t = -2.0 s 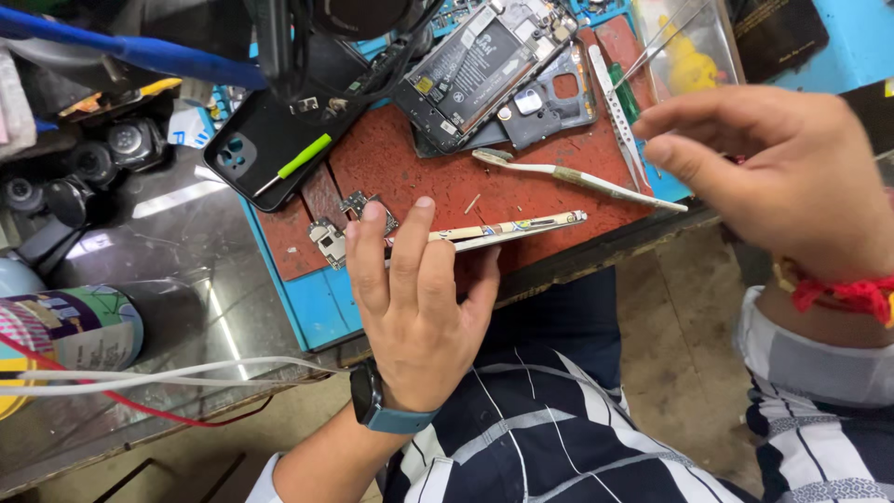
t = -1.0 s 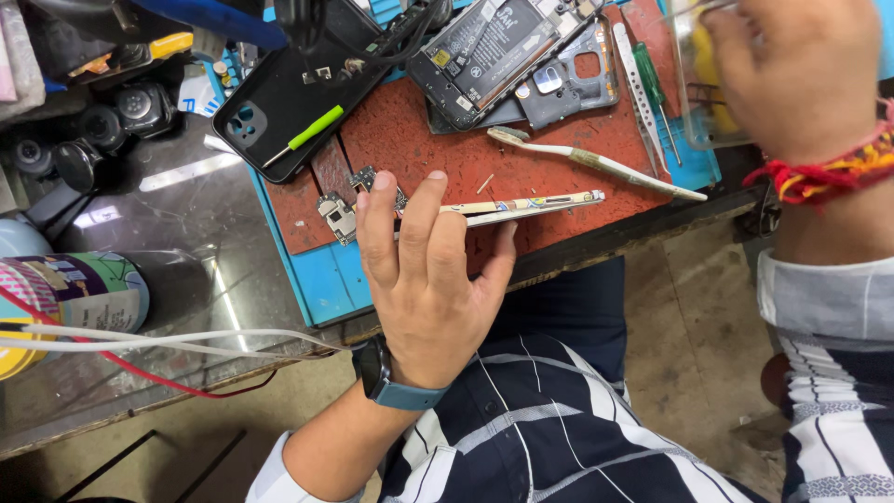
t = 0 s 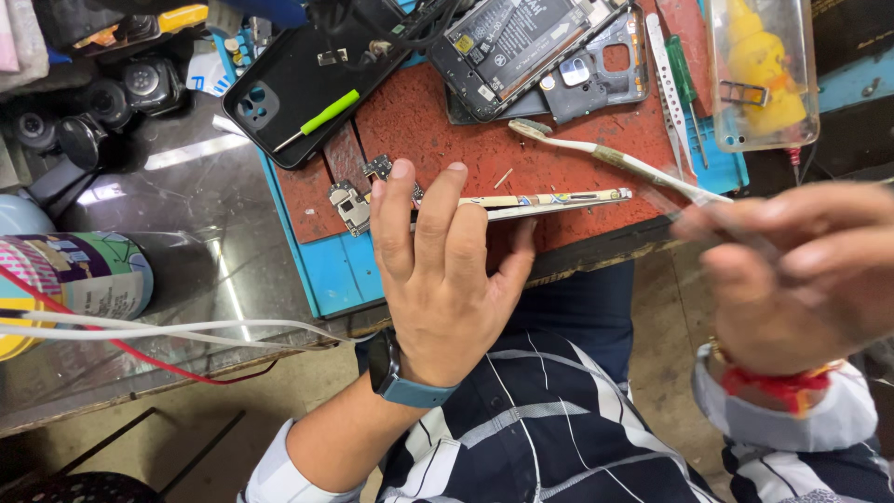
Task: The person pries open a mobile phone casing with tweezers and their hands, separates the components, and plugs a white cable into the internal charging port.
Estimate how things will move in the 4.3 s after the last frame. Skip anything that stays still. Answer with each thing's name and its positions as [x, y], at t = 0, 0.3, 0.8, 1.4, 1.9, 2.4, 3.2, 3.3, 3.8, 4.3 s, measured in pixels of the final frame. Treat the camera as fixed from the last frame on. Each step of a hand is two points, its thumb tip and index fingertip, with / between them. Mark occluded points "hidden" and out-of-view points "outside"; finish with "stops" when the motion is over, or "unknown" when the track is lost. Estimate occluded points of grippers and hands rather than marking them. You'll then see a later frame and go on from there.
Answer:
plain steel tweezers: [747, 245] [828, 169] [721, 67] stops
perforated silver tweezers: [669, 92] [669, 92] [669, 92] [708, 73] [780, 197] [767, 223] [712, 286] [711, 287] [706, 291] [630, 288]
right hand: [723, 255]/[777, 245] [854, 73]/[820, 100] [692, 120]/[722, 82] [702, 123]/[728, 58] [775, 206]/[795, 169] [823, 255]/[819, 205] [661, 265]/[733, 247] [660, 265]/[731, 249] [654, 243]/[705, 237] [596, 264]/[603, 277]

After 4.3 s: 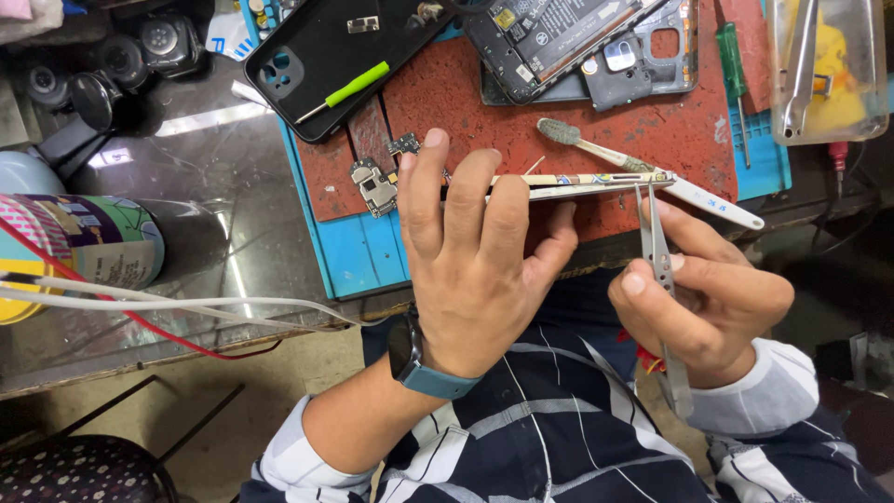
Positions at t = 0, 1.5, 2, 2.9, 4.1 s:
phone with cream cartoon back cover: [553, 186] [549, 185] [549, 186] [558, 184] [528, 232]
perforated silver tweezers: [664, 286] [750, 287] [766, 278] [836, 285] hidden
left hand: [552, 211]/[517, 173] [554, 215]/[516, 178] [562, 213]/[517, 179] [565, 205]/[519, 178] [536, 260]/[480, 239]
right hand: [623, 260]/[633, 274] [658, 224]/[692, 222] [671, 218]/[692, 219] [817, 263]/[833, 228] [602, 238]/[584, 206]

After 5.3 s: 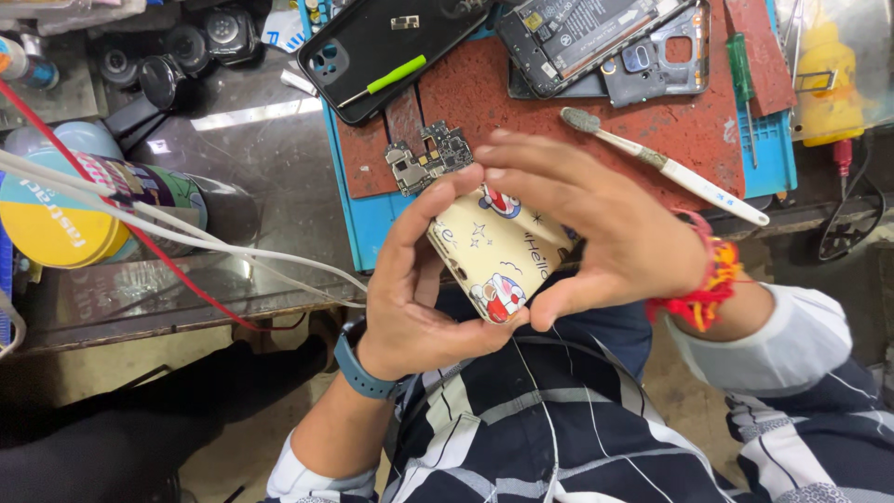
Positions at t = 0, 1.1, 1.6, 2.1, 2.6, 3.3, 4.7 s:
phone with cream cartoon back cover: [506, 240] [511, 236] [514, 237] [503, 261] [505, 265] [512, 196] [540, 220]
left hand: [518, 325]/[451, 195] [533, 313]/[450, 169] [537, 320]/[475, 166] [461, 167]/[542, 189] [458, 210]/[552, 229] [480, 226]/[530, 150] [523, 292]/[542, 162]
right hand: [542, 337]/[496, 178] [556, 324]/[506, 167] [551, 328]/[510, 171] [506, 308]/[507, 258] [514, 323]/[564, 264] [506, 332]/[505, 231] [578, 224]/[689, 182]

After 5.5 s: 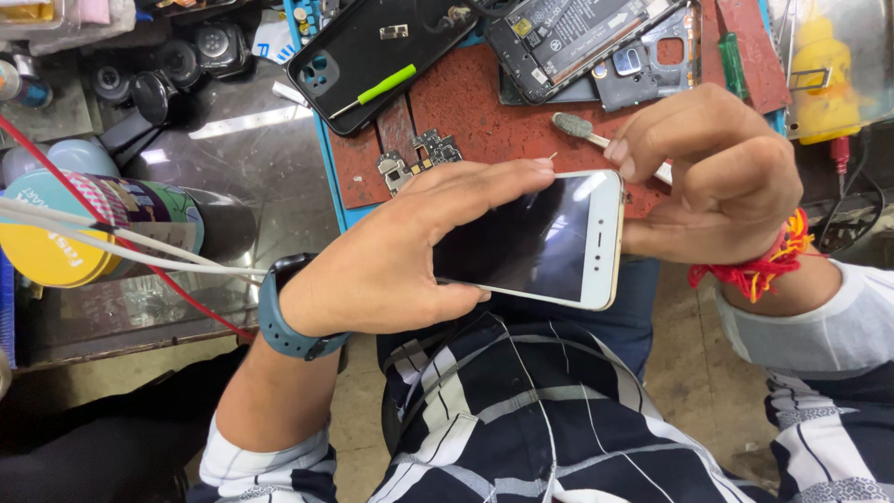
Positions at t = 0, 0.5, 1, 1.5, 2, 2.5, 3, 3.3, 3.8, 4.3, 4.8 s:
phone with cream cartoon back cover: [514, 238] [515, 249] [527, 213] [521, 201] [525, 196] [531, 190] [535, 197] [534, 194] [538, 191] [541, 189] [548, 189]
left hand: [474, 297]/[542, 168] [461, 292]/[545, 176] [485, 281]/[542, 135] [505, 274]/[531, 129] [527, 254]/[520, 128] [529, 255]/[528, 130] [521, 269]/[535, 141] [528, 260]/[534, 131] [543, 252]/[542, 139] [546, 251]/[535, 134] [543, 265]/[532, 137]
right hand: [594, 235]/[692, 189] [585, 251]/[674, 218] [603, 240]/[678, 252] [586, 184]/[663, 207] [584, 163]/[645, 193] [586, 166]/[664, 178] [589, 173]/[690, 176] [587, 164]/[664, 181] [589, 160]/[657, 191] [593, 147]/[651, 190] [600, 163]/[670, 179]

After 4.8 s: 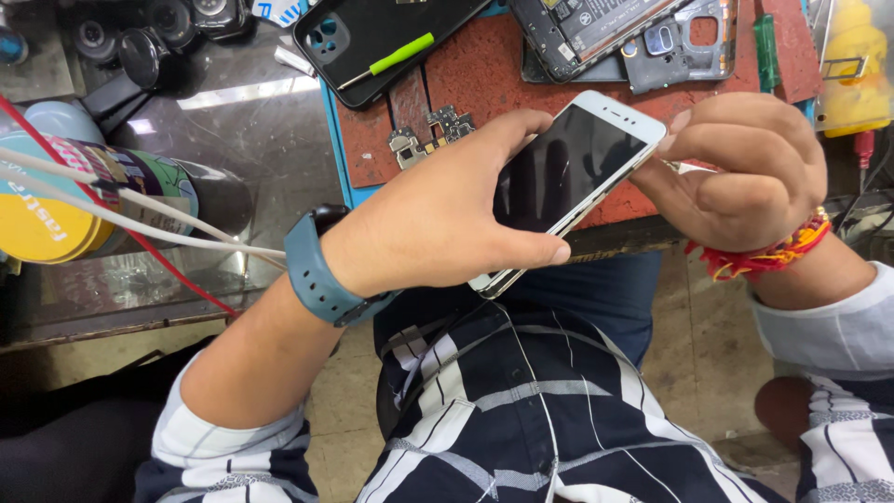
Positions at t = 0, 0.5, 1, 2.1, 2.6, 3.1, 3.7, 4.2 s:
phone with cream cartoon back cover: [564, 179] [563, 182] [563, 181] [548, 132] [558, 133] [553, 135] [523, 148] [534, 153]
left hand: [557, 258]/[549, 123] [554, 264]/[547, 121] [560, 251]/[544, 121] [548, 176]/[535, 84] [531, 171]/[526, 91] [500, 165]/[507, 97] [479, 185]/[498, 118] [508, 201]/[508, 121]
right hand: [618, 153]/[696, 172] [619, 164]/[704, 190] [627, 159]/[688, 188] [536, 304]/[582, 124] [574, 255]/[597, 112] [594, 248]/[613, 118] [562, 279]/[605, 142] [547, 297]/[608, 154]

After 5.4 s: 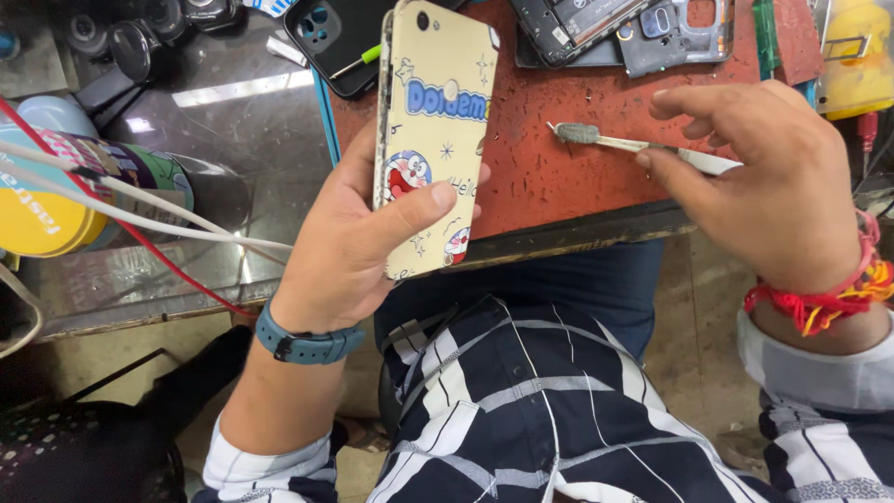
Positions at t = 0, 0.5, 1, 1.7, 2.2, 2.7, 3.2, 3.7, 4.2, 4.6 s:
phone with cream cartoon back cover: [436, 140] [424, 139] [435, 146] [453, 150] [490, 193] [526, 193] [539, 175] [537, 176] [526, 176] [528, 165]
white toothbrush: [664, 151] [703, 103] [743, 41] [712, 19] stops
small pale stick: [552, 129] [552, 129] [552, 129] [556, 133] [681, 71] [665, 79] [694, 40] [694, 54] [683, 90] hidden
small black circuit board: [415, 126] [415, 126] [415, 126] [415, 126] [415, 126] [415, 126] [418, 116] [401, 110] [417, 110] [417, 110]
left hand: [443, 197]/[432, 110] [430, 187]/[425, 111] [435, 186]/[445, 129] [388, 121]/[476, 131] [477, 177]/[503, 162] [533, 192]/[550, 137] [530, 174]/[527, 116] [524, 169]/[519, 109] [522, 241]/[530, 128] [518, 203]/[511, 121]
right hand: [648, 157]/[662, 103] [700, 122]/[703, 105] [699, 69]/[714, 53] [561, 138]/[565, 122] [695, 79]/[728, 48] [684, 80]/[725, 52] [729, 64]/[752, 58] [720, 74]/[725, 68] [698, 123]/[702, 119] [682, 127]/[698, 119]

